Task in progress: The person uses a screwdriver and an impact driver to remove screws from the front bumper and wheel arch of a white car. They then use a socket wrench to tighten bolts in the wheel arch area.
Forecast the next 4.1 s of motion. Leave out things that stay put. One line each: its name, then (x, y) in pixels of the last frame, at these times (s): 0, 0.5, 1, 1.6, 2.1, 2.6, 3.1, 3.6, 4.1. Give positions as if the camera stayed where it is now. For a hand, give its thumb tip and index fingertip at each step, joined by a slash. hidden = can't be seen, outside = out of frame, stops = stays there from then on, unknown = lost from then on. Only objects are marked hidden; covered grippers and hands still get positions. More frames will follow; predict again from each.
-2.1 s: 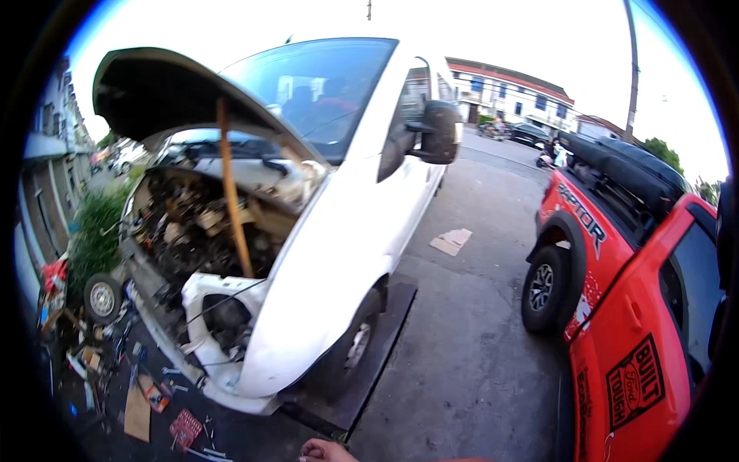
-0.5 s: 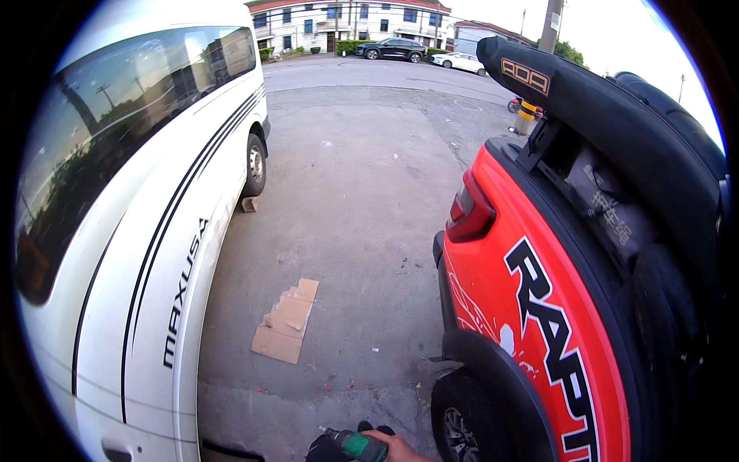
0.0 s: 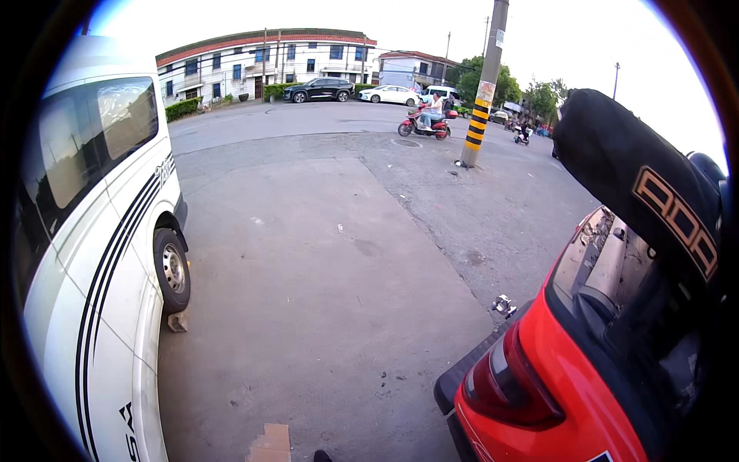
green cordless impact driver: (426, 460) (387, 251) (471, 216) (516, 196) (560, 194) (602, 216) (632, 236) (658, 258) (677, 267)
small metal bit socket: hidden (369, 239) hidden hidden hidden (602, 215) (632, 235) (657, 257) hidden
left hand: outside (306, 241)/(307, 243) (382, 252)/(380, 258) (484, 175)/(484, 176) (522, 213)/(520, 215) (586, 204)/(586, 206) (591, 240)/(590, 241) (652, 250)/(652, 251) (665, 265)/(664, 266)
right hand: outside (381, 256)/(387, 254) (444, 187)/(447, 192) (511, 193)/(514, 197) (557, 191)/(560, 195) (600, 213)/(602, 217) (631, 232)/(631, 236) (656, 255)/(657, 258) (676, 266)/(675, 268)

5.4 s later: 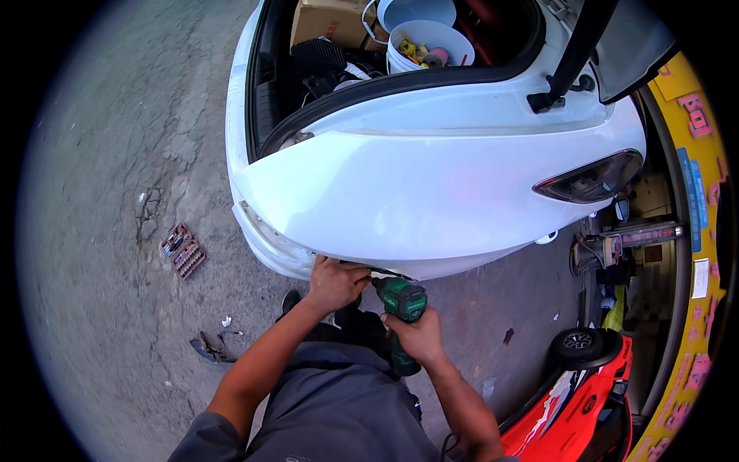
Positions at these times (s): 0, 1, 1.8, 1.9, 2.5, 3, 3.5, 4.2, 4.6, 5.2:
green cordless impact driver: (402, 300) (403, 294) (386, 311) (385, 317) (411, 343) (375, 346) (313, 350) (245, 284) (248, 317) (401, 391)
small metal bit socket: hidden hidden hidden hidden (392, 302) (329, 330) (274, 343) (240, 280) (236, 303) (385, 371)
left hand: (367, 283)/(366, 275) (368, 283)/(365, 276) (364, 279)/(361, 276) (363, 279)/(360, 276) (368, 287)/(366, 275) (275, 351)/(270, 357) (270, 397)/(274, 399) (190, 264)/(192, 266) (214, 292)/(214, 294) (353, 352)/(353, 349)
right hand: (385, 316)/(391, 312) (399, 316)/(405, 307) (380, 331)/(394, 310) (377, 334)/(393, 313) (398, 359)/(411, 342) (375, 366)/(371, 346) (316, 365)/(311, 347) (240, 301)/(245, 292) (241, 334)/(249, 329) (398, 403)/(404, 387)

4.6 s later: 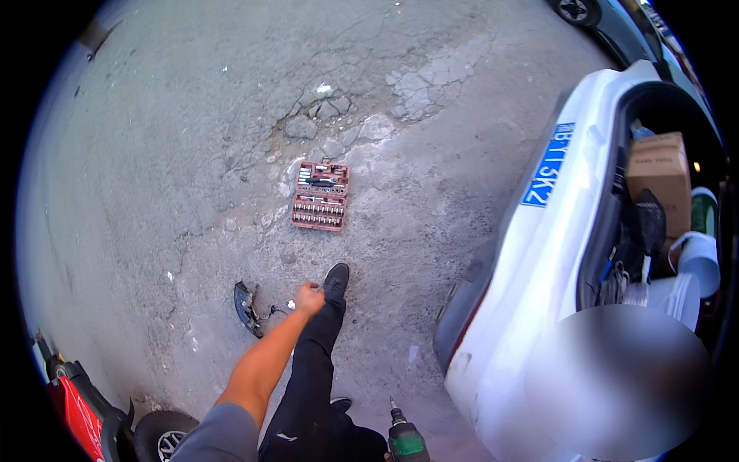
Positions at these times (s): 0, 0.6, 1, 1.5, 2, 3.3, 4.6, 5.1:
green cordless impact driver: (406, 441) outside outside (496, 444) (498, 431) (506, 439) stops
small metal bit socket: (391, 403) outside outside (505, 447) (510, 443) (519, 451) stops
left hand: (322, 291)/(318, 288) outside outside (497, 446)/(511, 447) (514, 435)/outside (512, 446)/outside stops
right hand: (383, 456)/(395, 453) outside outside (491, 453)/(494, 442) (490, 443)/(499, 434) (501, 448)/(505, 441) (501, 449)/(509, 438) (503, 447)/(510, 438)

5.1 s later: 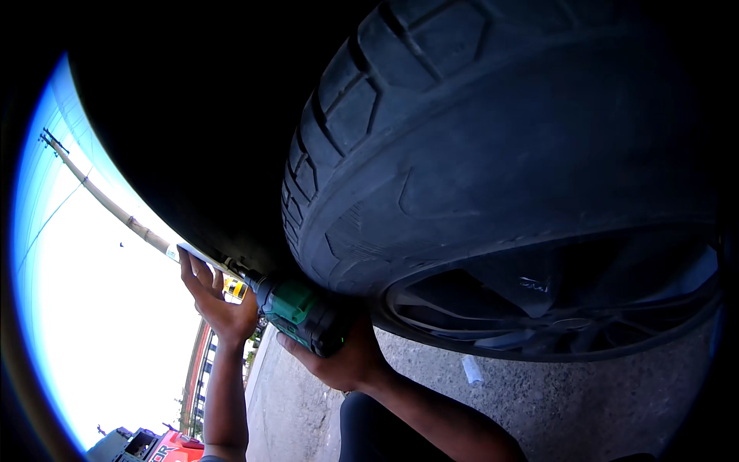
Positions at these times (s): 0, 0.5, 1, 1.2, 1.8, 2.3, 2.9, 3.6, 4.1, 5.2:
green cordless impact driver: (300, 313) (305, 313) (308, 309) (311, 310) (382, 339) (404, 351) (396, 363) (440, 378) (487, 377) (485, 380)
small metal bit socket: (237, 268) hidden hidden hidden (278, 295) (335, 322) (357, 336) (406, 358) hidden (333, 331)
left hand: (250, 277)/(182, 244) (239, 287)/(231, 265) (245, 292)/(238, 276) (246, 285)/(240, 266) (254, 275)/(243, 271) (281, 336)/(281, 335) (353, 331)/(366, 336) (403, 356)/(404, 361) (466, 378)/(470, 383) (329, 329)/(331, 327)
right hand: (281, 337)/(296, 296) (285, 337)/(296, 305) (288, 335)/(300, 301) (289, 340)/(300, 302) (347, 370)/(341, 355) (380, 370)/(385, 350) (382, 381)/(394, 372) (430, 393)/(440, 384) (498, 383)/(490, 362) (336, 329)/(340, 328)

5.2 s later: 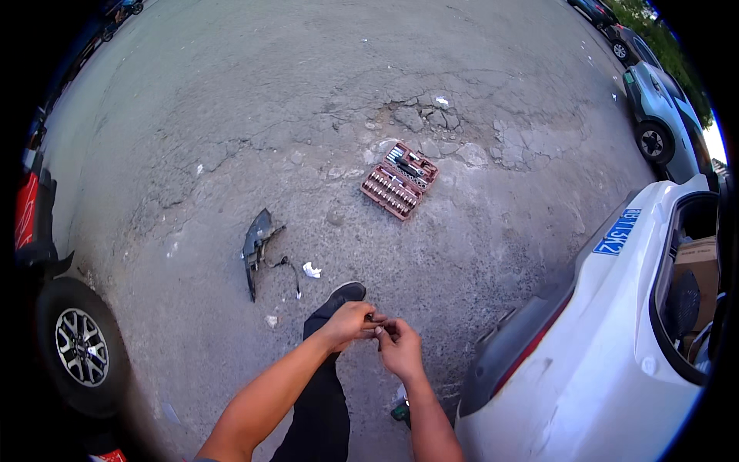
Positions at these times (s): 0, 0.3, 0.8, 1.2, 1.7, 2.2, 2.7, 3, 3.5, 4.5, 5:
red socket set case: (400, 180) (400, 180) (402, 173) (399, 193) (378, 306) (370, 350) outside stops
ratchet wrench with black handle: (409, 169) (409, 169) (409, 164) (419, 197) (401, 396) (387, 418) (395, 429) (397, 449) (396, 457) outside outside
small metal bit socket: (374, 322) hidden hidden hidden hidden hidden (378, 406) (392, 429) (392, 441) outside outside
left hand: (370, 306)/(377, 314) (357, 221)/(364, 224) (389, 207)/(384, 209) (385, 232)/(381, 234) (361, 326)/(358, 328) (356, 361)/(352, 364) (381, 403)/(389, 402) (390, 426)/(398, 425) (387, 441)/(392, 439) outside outside
right hand: (382, 324)/(386, 323) (407, 227)/(411, 228) (415, 177)/(420, 170) (417, 212)/(422, 209) (392, 397)/(397, 396) (383, 427)/(380, 422) (387, 430)/(399, 419) (393, 443)/(405, 438) (390, 451)/(403, 450) outside outside

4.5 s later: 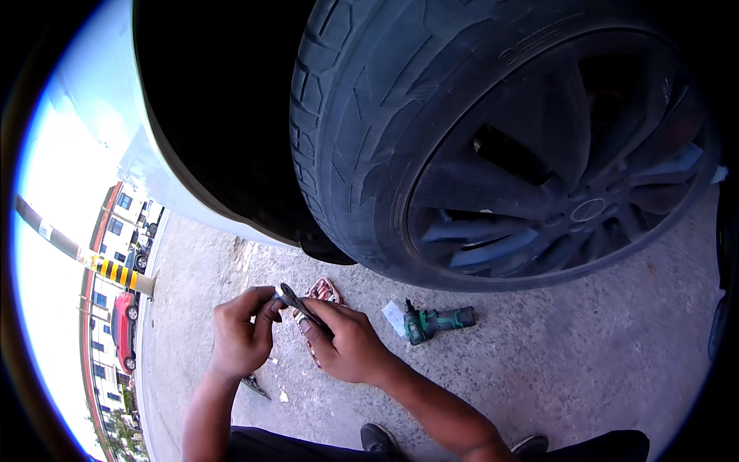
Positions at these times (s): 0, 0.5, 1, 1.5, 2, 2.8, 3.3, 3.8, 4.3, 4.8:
ratchet wrench with black handle: (300, 307) (290, 282) (286, 298) (304, 230) (302, 225) (306, 224) (306, 227) (305, 227) (310, 221) (287, 239)
small metal bit socket: (276, 297) (272, 297) (267, 298) (284, 215) (284, 208) (288, 206) (291, 207) (287, 208) (293, 205) hidden
left hand: (275, 301)/(277, 293) (275, 285)/(279, 278) (269, 305)/(269, 300) (269, 293)/(252, 260) (259, 302)/(245, 272) (253, 306)/(240, 278) (261, 303)/(249, 275) (257, 301)/(246, 272) (250, 260)/(263, 230) (265, 216)/(272, 212)
right hand: (308, 322)/(304, 303) (296, 294)/(301, 302) (297, 306)/(303, 310) (304, 253)/(307, 243) (299, 242)/(302, 242) (300, 240)/(303, 238) (293, 244)/(298, 252) (301, 251)/(300, 244) (310, 242)/(315, 219) (265, 259)/(270, 257)

